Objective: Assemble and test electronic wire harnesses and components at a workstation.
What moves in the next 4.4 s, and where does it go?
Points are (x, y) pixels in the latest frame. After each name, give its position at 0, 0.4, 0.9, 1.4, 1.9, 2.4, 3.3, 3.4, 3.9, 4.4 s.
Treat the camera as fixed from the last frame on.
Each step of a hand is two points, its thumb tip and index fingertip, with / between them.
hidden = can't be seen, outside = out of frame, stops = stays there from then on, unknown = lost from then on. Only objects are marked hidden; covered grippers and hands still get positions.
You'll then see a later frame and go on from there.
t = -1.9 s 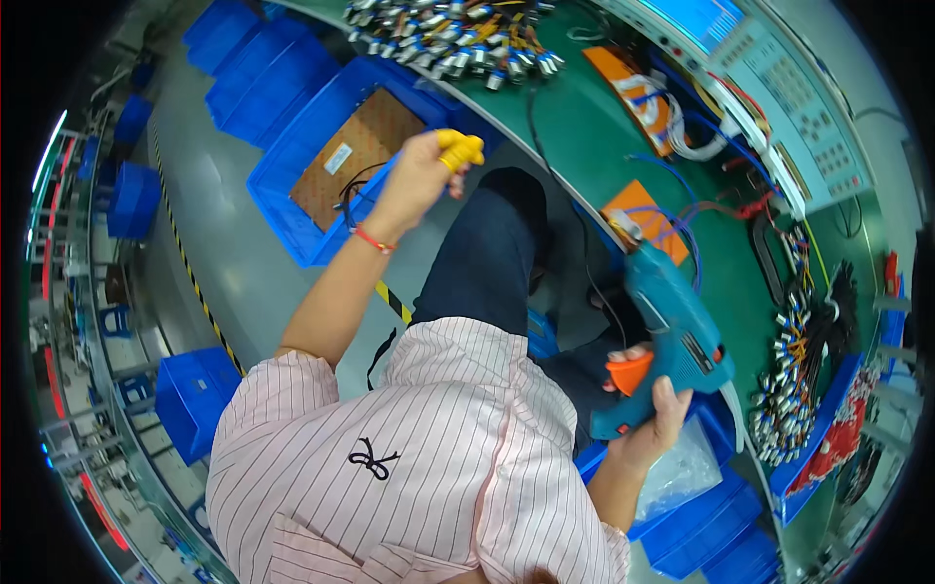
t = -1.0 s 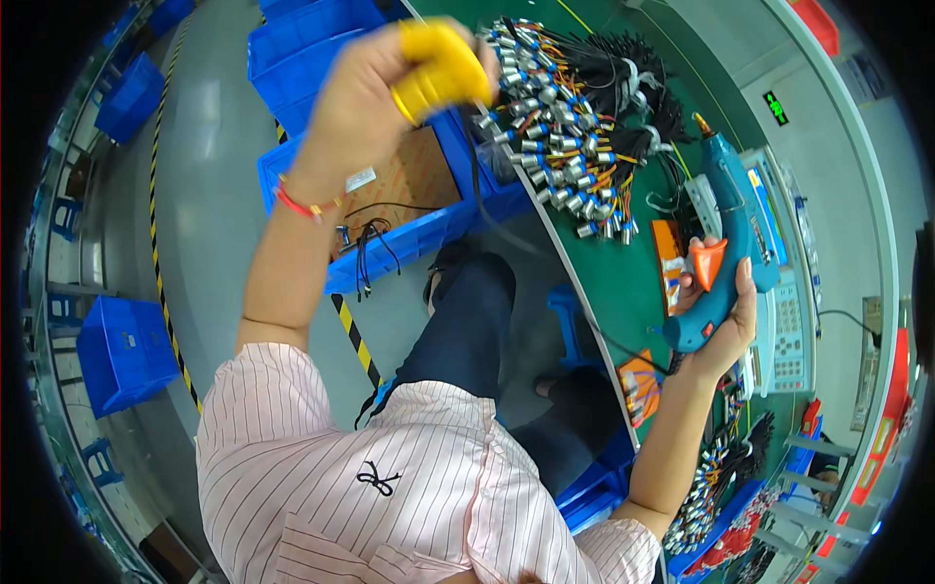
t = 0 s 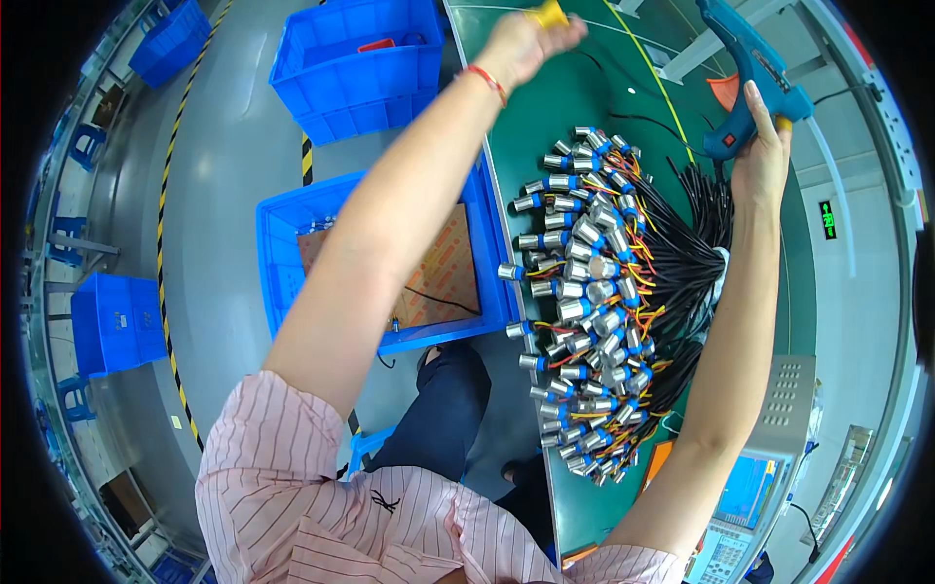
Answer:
teal hot glue gun: (758, 70) (688, 51) (661, 58) (657, 53) (640, 59) (648, 65) (639, 72) stops
left hand: (548, 11)/(568, 14) (588, 85)/(585, 81) (573, 51)/(569, 45) (592, 95)/(598, 109) (593, 98)/(595, 111) (601, 93)/(607, 92) (586, 71)/(595, 83) (590, 73)/(593, 79) (570, 52)/(562, 46) (488, 71)/(501, 65)
right hand: (752, 85)/(761, 84) (676, 59)/(691, 57) (662, 70)/(668, 72) (663, 65)/(662, 71) (652, 67)/(649, 83) (678, 82)/(690, 86) (618, 39)/(634, 31) (647, 14)/(664, 9) (733, 262)/(742, 240) outside

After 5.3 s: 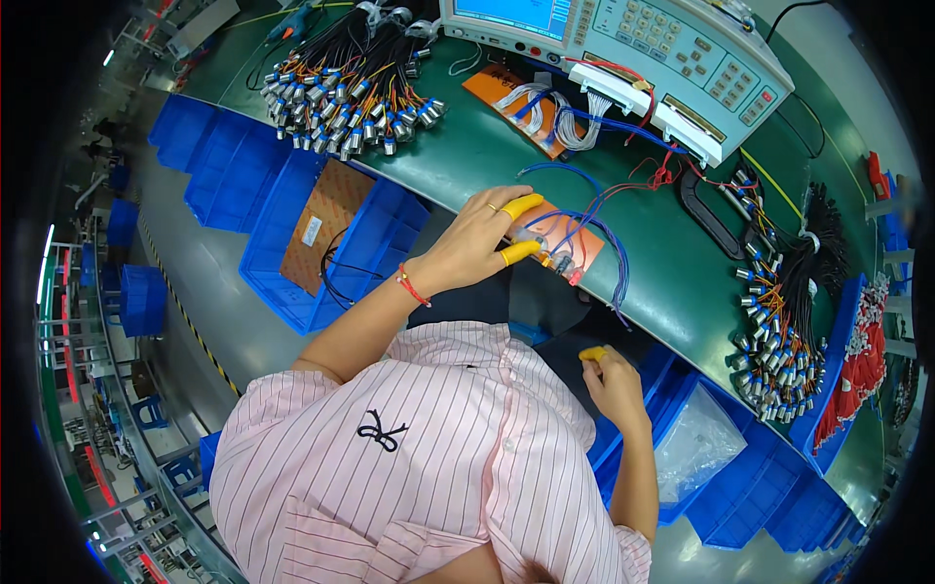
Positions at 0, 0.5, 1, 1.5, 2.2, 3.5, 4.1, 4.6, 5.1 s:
black C-clamp: (704, 216) (704, 216) (684, 264) (749, 272) (559, 376) (517, 318) (502, 300) (471, 247) (503, 242)
left hand: (528, 244)/(537, 202) (525, 233)/(530, 194) (495, 242)/(499, 200) (520, 257)/(532, 227) (560, 350)/(570, 362) (515, 314)/(516, 320) (507, 318)/(504, 312) (473, 255)/(474, 232) (502, 247)/(503, 230)
right hand: (589, 366)/(596, 370) (721, 246)/(733, 224) (702, 296)/(706, 268) (755, 319)/(766, 272) (713, 233)/(724, 223) (672, 449)/(673, 442) (592, 355)/(590, 346) (583, 291)/(605, 267) (591, 300)/(607, 281)

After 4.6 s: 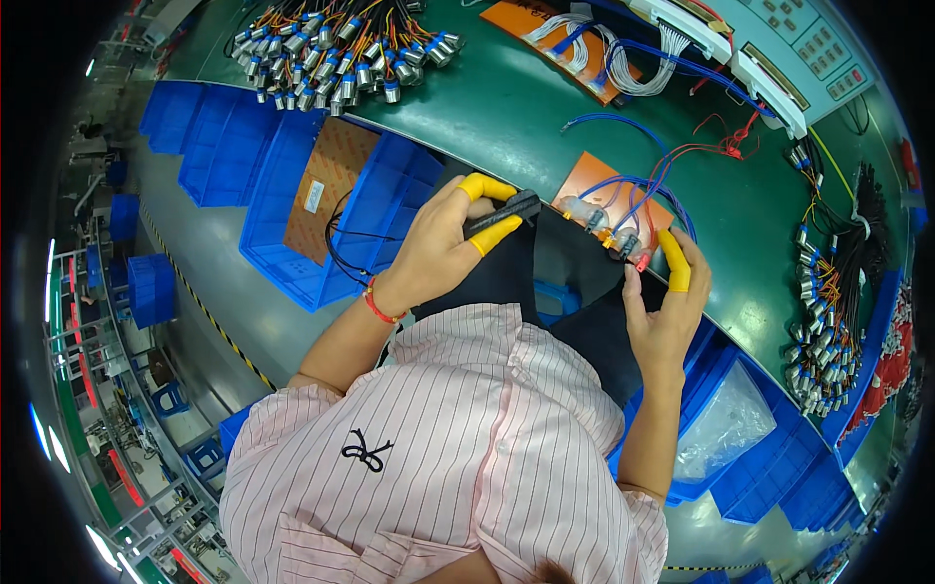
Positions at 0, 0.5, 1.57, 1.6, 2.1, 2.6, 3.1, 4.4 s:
black C-clamp: (503, 215) (542, 208) (569, 191) (571, 191) (551, 205) (560, 203) (565, 208) hidden
left hand: (505, 225)/(505, 196) (541, 214)/(541, 193) (562, 201)/(565, 174) (562, 201)/(566, 175) (561, 206)/(561, 180) (566, 206)/(567, 181) (565, 205)/(570, 179) (609, 188)/(609, 174)
right hand: (639, 268)/(667, 243) (647, 279)/(667, 258) (586, 245)/(592, 238) (586, 239)/(591, 231) (568, 216)/(562, 215) (585, 230)/(566, 220) (565, 203)/(550, 193) (588, 289)/(579, 285)

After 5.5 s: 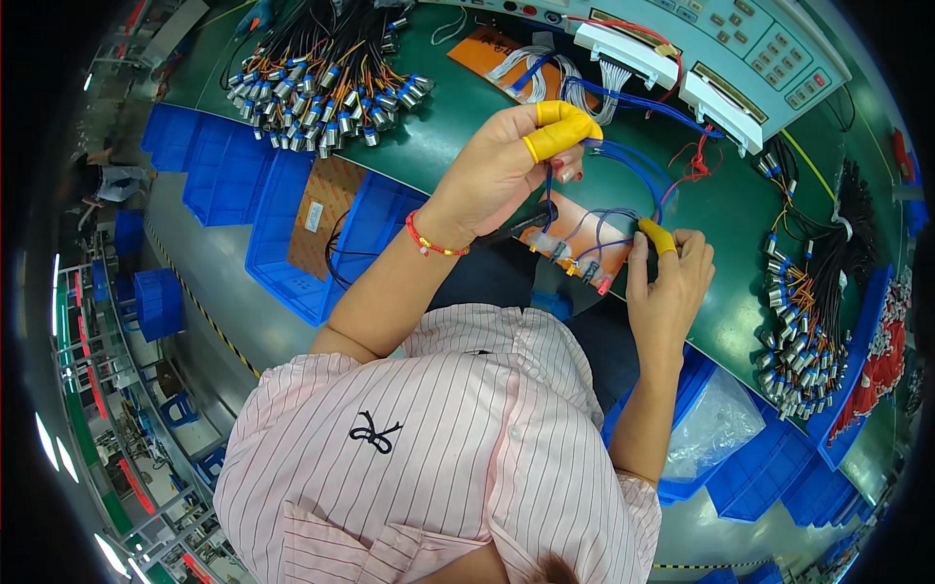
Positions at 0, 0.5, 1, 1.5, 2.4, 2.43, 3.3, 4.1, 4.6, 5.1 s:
bunch of blue test wires: (621, 155) (624, 136) (662, 205) (630, 175) (637, 165) (633, 164) (623, 157) (602, 127) (603, 126) (598, 117)
left hand: (575, 128)/(597, 137) (578, 138)/(604, 128) (628, 231)/(635, 217) (618, 137)/(635, 119) (594, 115)/(595, 94) (592, 118)/(594, 97) (617, 148)/(623, 138) (564, 139)/(582, 124) (566, 143)/(578, 129) (556, 137)/(577, 135)
right hand: (642, 239)/(655, 241) (665, 178)/(648, 160) (698, 170)/(675, 147) (652, 151)/(642, 139) (702, 129)/(685, 113) (695, 127)/(679, 110) (654, 106)/(644, 102) (642, 94)/(636, 98) (642, 93)/(633, 96) unknown

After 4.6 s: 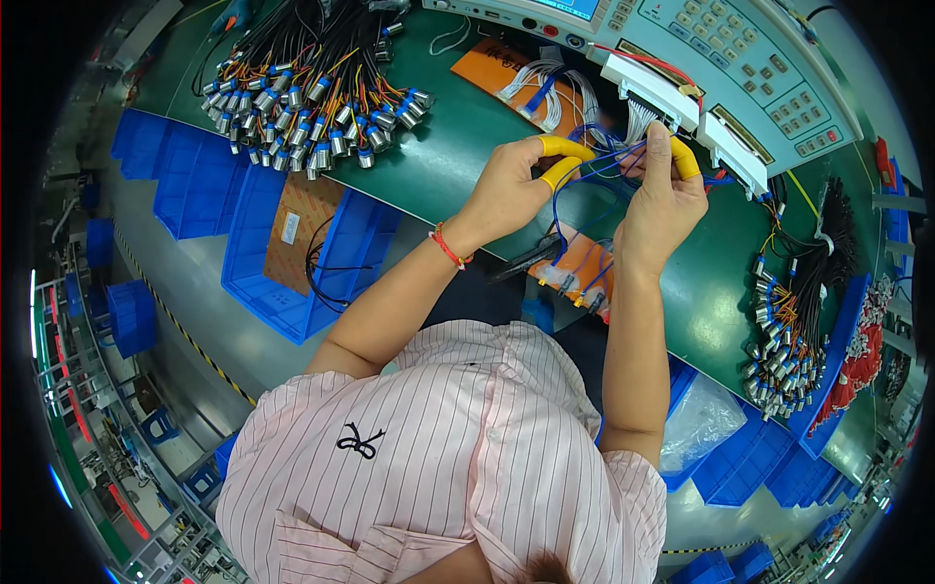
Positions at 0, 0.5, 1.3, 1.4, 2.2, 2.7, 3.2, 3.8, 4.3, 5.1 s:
bunch of blue test wires: (617, 158) (616, 151) (629, 179) (631, 181) (637, 167) (638, 168) (634, 195) (635, 197) (637, 184) (634, 175)
left hand: (574, 170)/(586, 155) (570, 167)/(590, 165) (605, 209)/(616, 209) (606, 213)/(620, 208) (618, 177)/(629, 170) (620, 172)/(631, 167) (611, 171)/(622, 169) (609, 178)/(623, 175) (608, 180)/(619, 175) (610, 170)/(624, 168)

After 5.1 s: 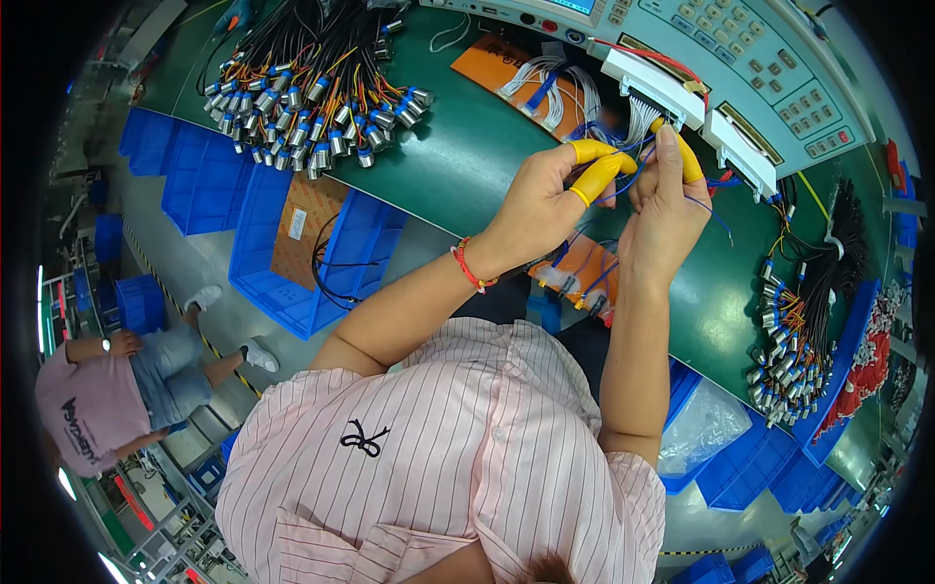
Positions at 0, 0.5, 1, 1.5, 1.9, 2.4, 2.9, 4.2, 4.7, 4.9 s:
bunch of blue test wires: (637, 175) (638, 168) (634, 165) (636, 168) (636, 168) (635, 167) (640, 168) (652, 221) (648, 245) hidden
right hand: (669, 135)/(655, 136) (671, 134)/(658, 133) (670, 127)/(658, 137) (669, 135)/(658, 132) (669, 131)/(657, 132) (671, 127)/(659, 133) (674, 133)/(660, 135) (631, 192)/(618, 189) (627, 224)/(627, 204) (644, 254)/(625, 233)

